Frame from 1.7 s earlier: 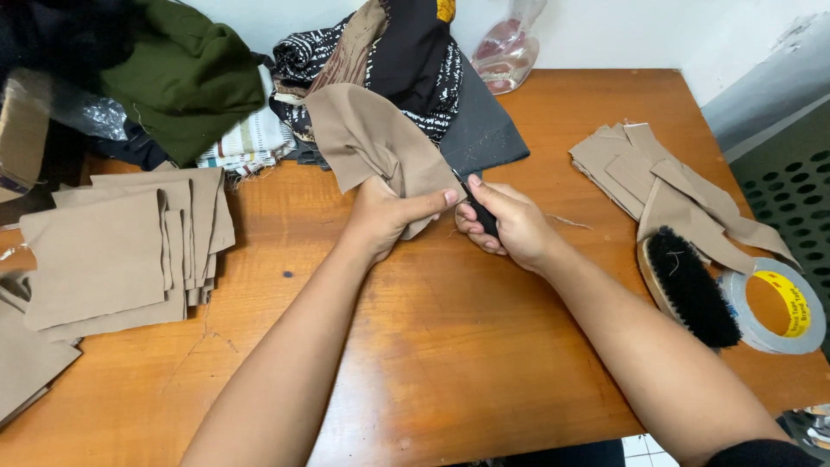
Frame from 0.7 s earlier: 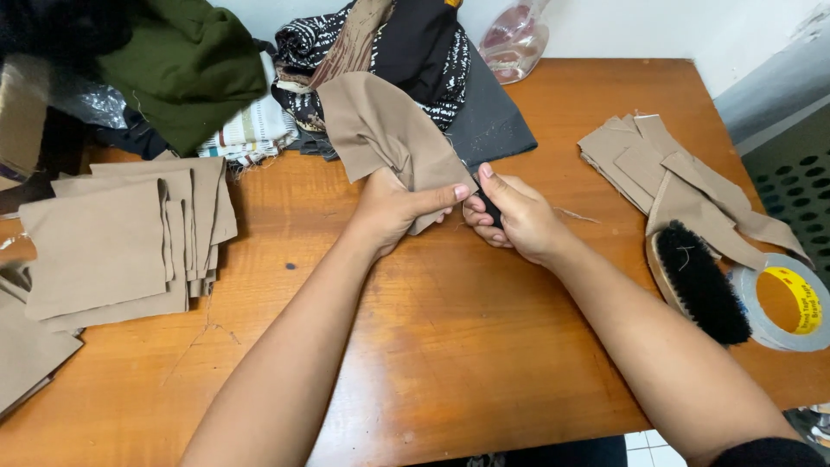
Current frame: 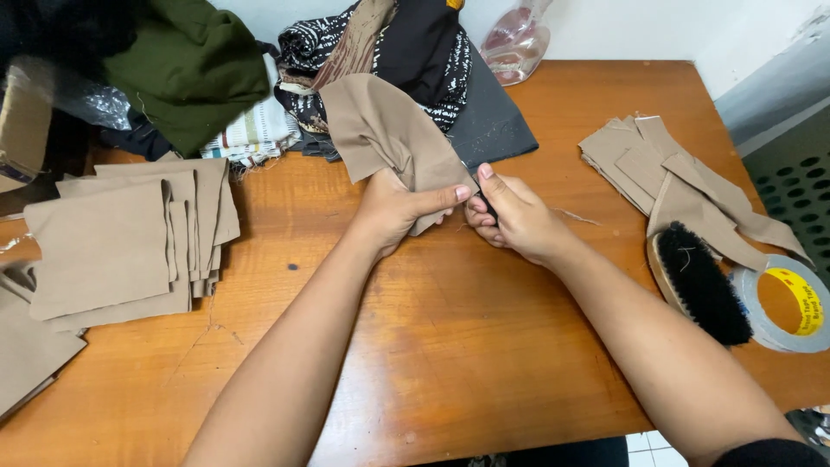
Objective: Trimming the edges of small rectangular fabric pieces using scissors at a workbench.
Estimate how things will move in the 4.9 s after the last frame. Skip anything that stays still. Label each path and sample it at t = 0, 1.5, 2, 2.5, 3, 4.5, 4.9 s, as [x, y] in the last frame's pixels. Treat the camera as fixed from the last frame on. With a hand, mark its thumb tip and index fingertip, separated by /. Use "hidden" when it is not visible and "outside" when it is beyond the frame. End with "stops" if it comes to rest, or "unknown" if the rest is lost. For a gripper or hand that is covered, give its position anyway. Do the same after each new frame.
tan fabric piece: [394, 140] [390, 137] [390, 138] [390, 137] [397, 138] [417, 149] [417, 148]
black thread snips: [484, 198] [489, 197] [486, 196] [483, 194] [488, 193] [483, 182] [483, 181]
left hand: [474, 193]/[457, 189] [466, 176]/[444, 158] [468, 174]/[447, 160] [468, 173]/[447, 160] [475, 176]/[453, 155] [498, 195]/[477, 168] [493, 198]/[475, 168]

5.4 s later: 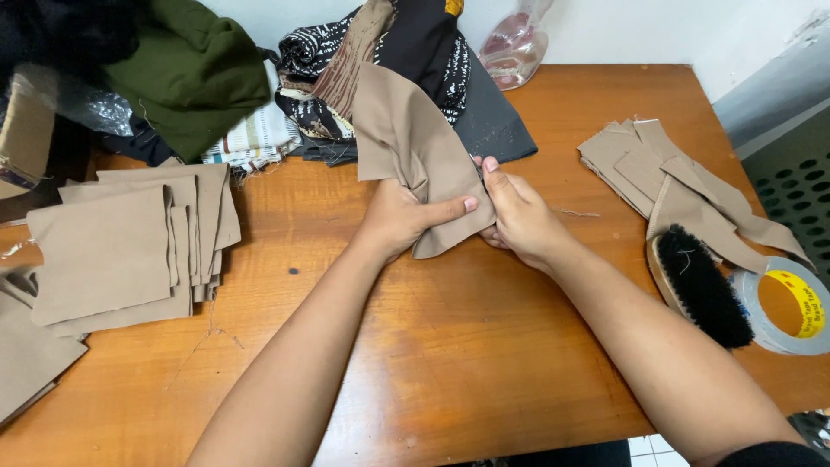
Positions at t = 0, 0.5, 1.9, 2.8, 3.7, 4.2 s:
tan fabric piece: [418, 153] [421, 153] [388, 147] [386, 146] [392, 148] [394, 149]
left hand: [495, 198]/[477, 170] [494, 198]/[475, 169] [459, 183]/[441, 166] [463, 180]/[441, 162] [467, 186]/[445, 169] [475, 190]/[450, 167]
right hand: [490, 154]/[472, 203] [494, 156]/[481, 204] [478, 166]/[486, 209] stops

